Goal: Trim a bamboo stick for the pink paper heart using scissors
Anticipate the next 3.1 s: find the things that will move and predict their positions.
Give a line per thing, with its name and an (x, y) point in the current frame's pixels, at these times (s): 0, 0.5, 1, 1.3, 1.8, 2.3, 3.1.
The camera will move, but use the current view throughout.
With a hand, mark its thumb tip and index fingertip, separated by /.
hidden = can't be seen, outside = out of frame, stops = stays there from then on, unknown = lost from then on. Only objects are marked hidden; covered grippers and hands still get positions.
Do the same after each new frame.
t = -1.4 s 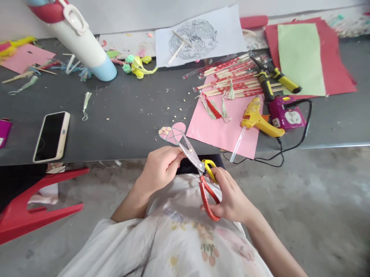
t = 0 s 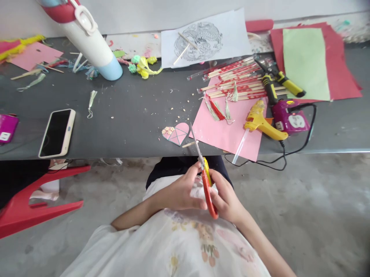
scissors with red and yellow handles: (204, 171) (196, 166) (195, 168) (195, 168) (204, 172) (206, 173) (206, 176)
short bamboo stick: (188, 145) (188, 145) (188, 145) (188, 145) (179, 155) (185, 157) (186, 158)
left hand: (211, 211)/(208, 162) (209, 227)/(214, 171) (205, 238)/(212, 164) (201, 238)/(212, 167) (186, 174)/(191, 150) (183, 159)/(187, 165) (185, 159)/(181, 173)
right hand: (206, 188)/(203, 182) (197, 189)/(202, 184) (197, 191)/(203, 188) (198, 192)/(204, 189) (210, 191)/(213, 183) (210, 201)/(216, 184) (212, 199)/(212, 183)

